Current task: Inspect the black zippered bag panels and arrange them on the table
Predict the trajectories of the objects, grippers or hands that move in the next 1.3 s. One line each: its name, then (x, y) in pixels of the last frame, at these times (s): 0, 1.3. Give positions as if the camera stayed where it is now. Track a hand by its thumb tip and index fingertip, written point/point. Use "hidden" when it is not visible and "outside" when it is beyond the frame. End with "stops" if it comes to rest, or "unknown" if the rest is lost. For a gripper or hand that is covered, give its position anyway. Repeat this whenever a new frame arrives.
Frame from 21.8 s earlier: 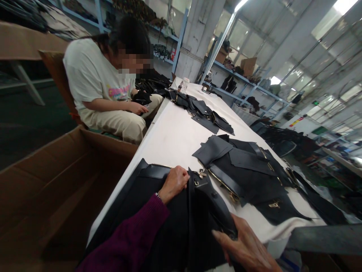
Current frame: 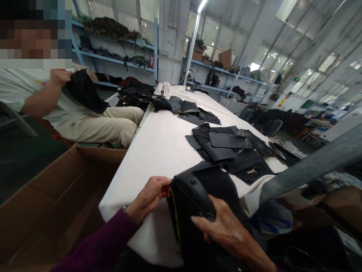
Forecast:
black zippered bag panel: (204, 227) (194, 197)
black handheld tool: (195, 195) (240, 191)
left hand: (176, 181)/(173, 188) (198, 157)/(195, 162)
right hand: (195, 215)/(199, 215) (236, 205)/(240, 212)

